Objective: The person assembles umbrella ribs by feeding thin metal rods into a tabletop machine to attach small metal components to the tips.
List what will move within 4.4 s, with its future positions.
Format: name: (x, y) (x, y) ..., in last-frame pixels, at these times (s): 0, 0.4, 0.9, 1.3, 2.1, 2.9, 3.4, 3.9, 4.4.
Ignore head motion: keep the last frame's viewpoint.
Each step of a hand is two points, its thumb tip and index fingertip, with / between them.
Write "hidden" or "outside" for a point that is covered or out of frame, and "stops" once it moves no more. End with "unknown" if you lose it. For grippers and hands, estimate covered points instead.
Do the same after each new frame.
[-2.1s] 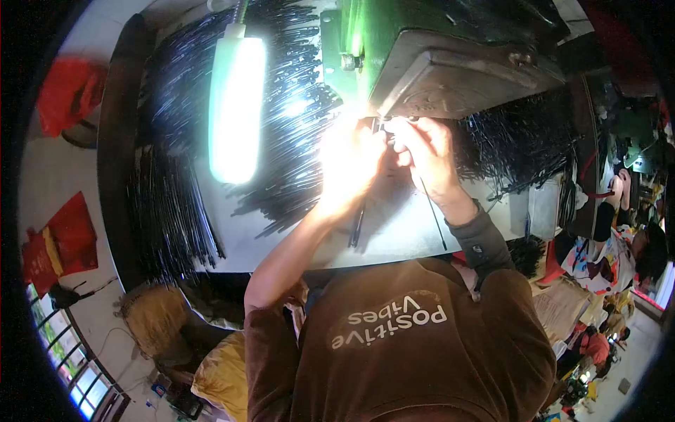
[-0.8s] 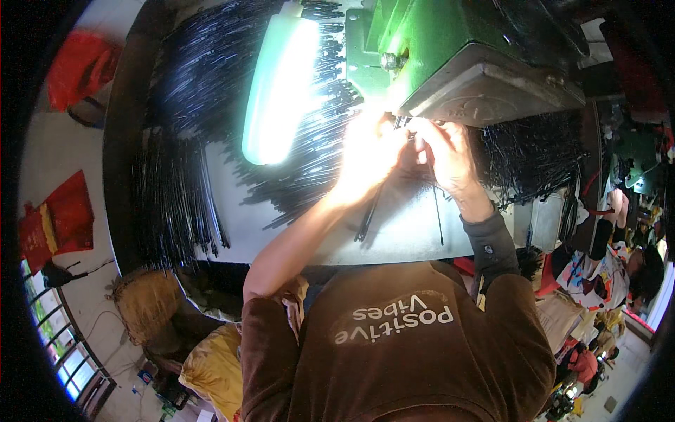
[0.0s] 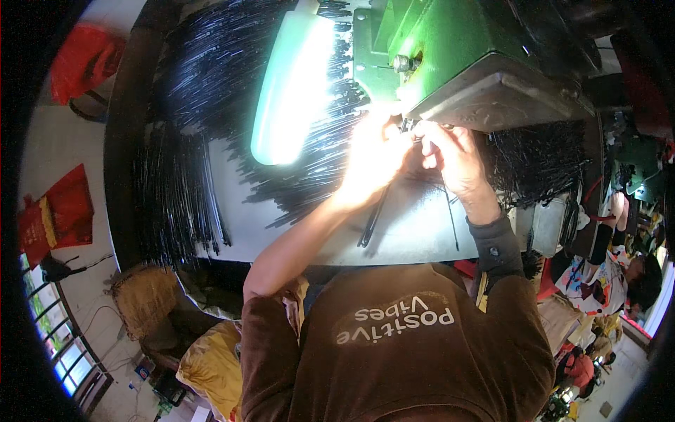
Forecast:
black folding umbrella rib assembly: (390, 179) (392, 180) (396, 177) (404, 183) (401, 176) (240, 173) hidden hidden hidden
black umbrella rib: hidden hidden hidden hidden hidden hidden hidden (353, 203) (365, 194)
left hand: (417, 133)/(412, 128) (410, 135)/(401, 125) (406, 136)/(402, 126) (414, 136)/(407, 128) (419, 126)/(405, 126) (257, 126)/(252, 120) (356, 201)/(354, 199) (362, 202)/(363, 194) (366, 195)/(371, 188)
right hand: (426, 128)/(414, 132) (430, 129)/(417, 132) (410, 171)/(407, 191) (409, 177)/(402, 195) (411, 163)/(405, 182) (424, 206)/(421, 198) (436, 169)/(436, 162) (431, 175)/(427, 166) (437, 162)/(440, 154)

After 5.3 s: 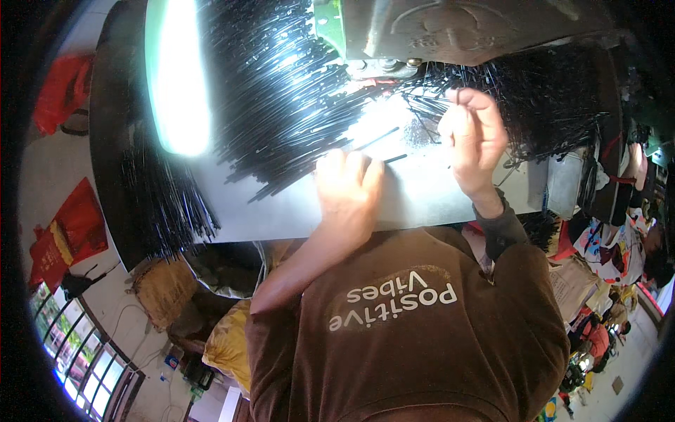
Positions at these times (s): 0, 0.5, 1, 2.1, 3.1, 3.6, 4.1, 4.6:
black umbrella rib: (353, 151) (351, 101) (360, 95) (360, 91) (372, 79) (305, 97) (327, 83) (341, 90)
thin black metal rod with link: (456, 121) (389, 120) (391, 107) (392, 98) (408, 80) (360, 171) (398, 184) (405, 106)
left hand: (376, 176)/(379, 166) (357, 99)/(359, 83) (364, 94)/(367, 82) (362, 93)/(367, 80) (383, 96)/(384, 74) (315, 91)/(314, 80) (329, 91)/(342, 62) (342, 96)/(348, 76)
right hand: (457, 112)/(452, 95) (390, 133)/(389, 119) (395, 113)/(394, 100) (396, 108)/(393, 101) (407, 84)/(398, 82) (354, 158)/(345, 159) (412, 184)/(406, 180) (391, 110)/(387, 104)

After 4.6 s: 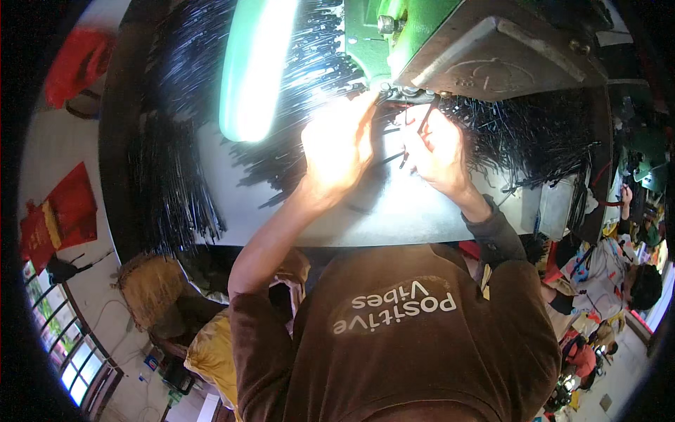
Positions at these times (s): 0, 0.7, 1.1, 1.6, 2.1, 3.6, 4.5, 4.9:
black umbrella rib: (364, 108) (381, 100) (382, 95) (394, 104) (380, 121) (365, 120) (404, 97) (403, 96)
thin black metal rod with link: (420, 129) (432, 123) (430, 119) (434, 115) (406, 131) (395, 118) (433, 101) (432, 99)
left hand: (364, 113)/(373, 96) (381, 108)/(394, 94) (381, 101)/(391, 93) (381, 122)/(393, 88) (362, 143)/(368, 147) (334, 147)/(345, 149) (372, 75)/(379, 75) (367, 77)/(385, 77)
right hand: (407, 131)/(404, 125) (418, 120)/(413, 113) (416, 119)/(412, 112) (416, 120)/(412, 116) (424, 119)/(407, 121) (412, 101)/(392, 106) (481, 97)/(460, 91) (475, 102)/(459, 96)

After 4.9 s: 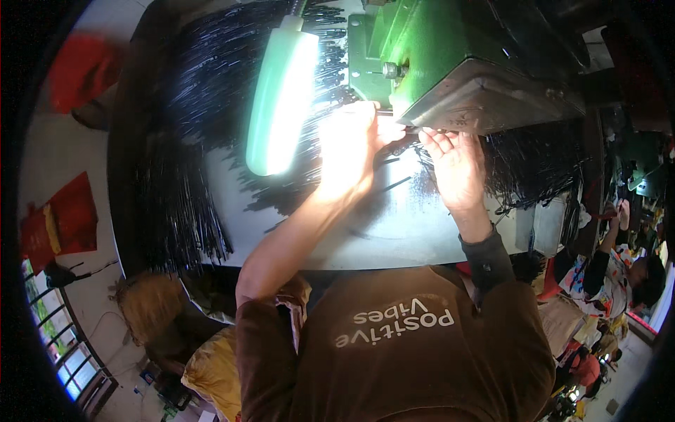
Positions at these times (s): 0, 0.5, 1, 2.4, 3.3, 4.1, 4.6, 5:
black umbrella rib: (401, 128) (399, 129) (390, 154) (378, 183) (379, 193) (382, 186) (389, 190) (392, 185)
thin black metal rod with link: (427, 130) (426, 131) (431, 175) (430, 209) (433, 211) (435, 167) (397, 223) (405, 218)
left hand: (367, 111)/(384, 110) (366, 107)/(371, 107) (329, 124)/(339, 122) (395, 152)/(395, 149) (401, 144)/(395, 130) (412, 135)/(407, 141) (412, 138)/(404, 140) (410, 126)/(411, 129)
right hand: (468, 131)/(453, 126) (464, 131)/(446, 130) (437, 182)/(420, 158) (408, 146)/(402, 146) (410, 141)/(405, 144) (424, 128)/(416, 136) (398, 180)/(391, 203) (403, 167)/(394, 193)

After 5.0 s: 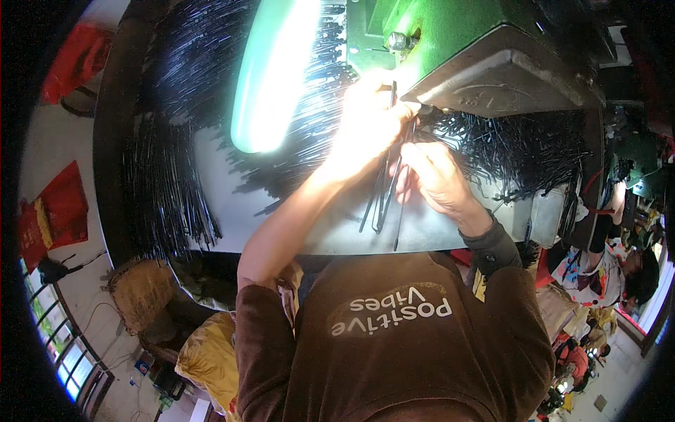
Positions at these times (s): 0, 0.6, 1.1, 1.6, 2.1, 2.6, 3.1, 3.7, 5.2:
black umbrella rib: (390, 167) (385, 173) (205, 204) hidden hidden hidden hidden hidden hidden
thin black metal rod with link: (403, 203) (391, 205) (212, 212) hidden hidden hidden hidden hidden hidden
black umbrella rib: hidden hidden (364, 177) (358, 175) (352, 185) (359, 145) (371, 125) (375, 125) (303, 117)
thin black metal rod with link: hidden hidden hidden hidden (432, 149) (408, 147) (398, 143) (400, 136) (368, 191)
left hand: (411, 106)/(412, 109) (411, 115)/(406, 128) (199, 171)/(184, 158) (378, 179)/(383, 166) (375, 196)/(380, 189) (370, 147)/(372, 140) (370, 130)/(374, 119) (376, 129)/(382, 118) (319, 112)/(323, 94)
right hand: (403, 149)/(392, 175) (399, 150)/(388, 178) (432, 163)/(437, 157) (435, 161)/(438, 157) (434, 157)/(436, 151) (419, 151)/(427, 146) (399, 158)/(400, 145) (400, 147)/(401, 136) (369, 178)/(361, 173)

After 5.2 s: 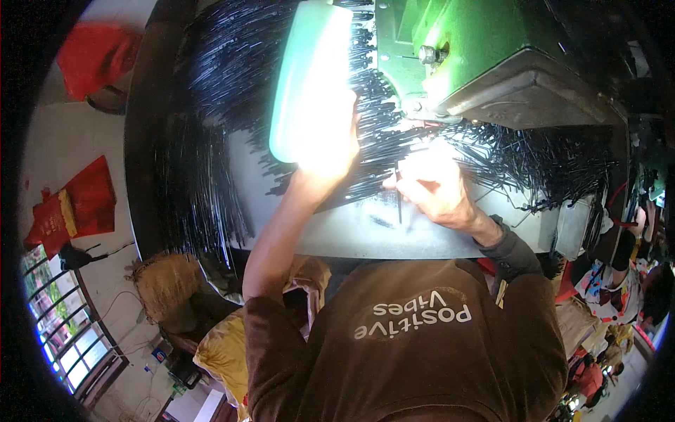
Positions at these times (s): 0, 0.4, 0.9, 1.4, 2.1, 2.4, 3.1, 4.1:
black umbrella rib: (337, 121) (328, 134) (392, 122) (399, 119) (420, 121) (431, 125) (409, 139) (434, 116)
thin black metal rod with link: (400, 197) (414, 211) (446, 160) (444, 150) (463, 139) (466, 138) (432, 147) (463, 121)
left hand: (353, 117)/(356, 100) (348, 121)/(350, 110) (398, 133)/(406, 117) (403, 130)/(408, 114) (423, 122)/(423, 128) (415, 136)/(422, 120) (390, 160)/(397, 173) (398, 97)/(412, 101)
right hand: (402, 185)/(393, 179) (430, 212)/(427, 206) (428, 171)/(430, 164) (426, 156)/(424, 145) (445, 144)/(444, 134) (448, 144)/(445, 139) (449, 138)/(433, 135) (508, 123)/(492, 122)

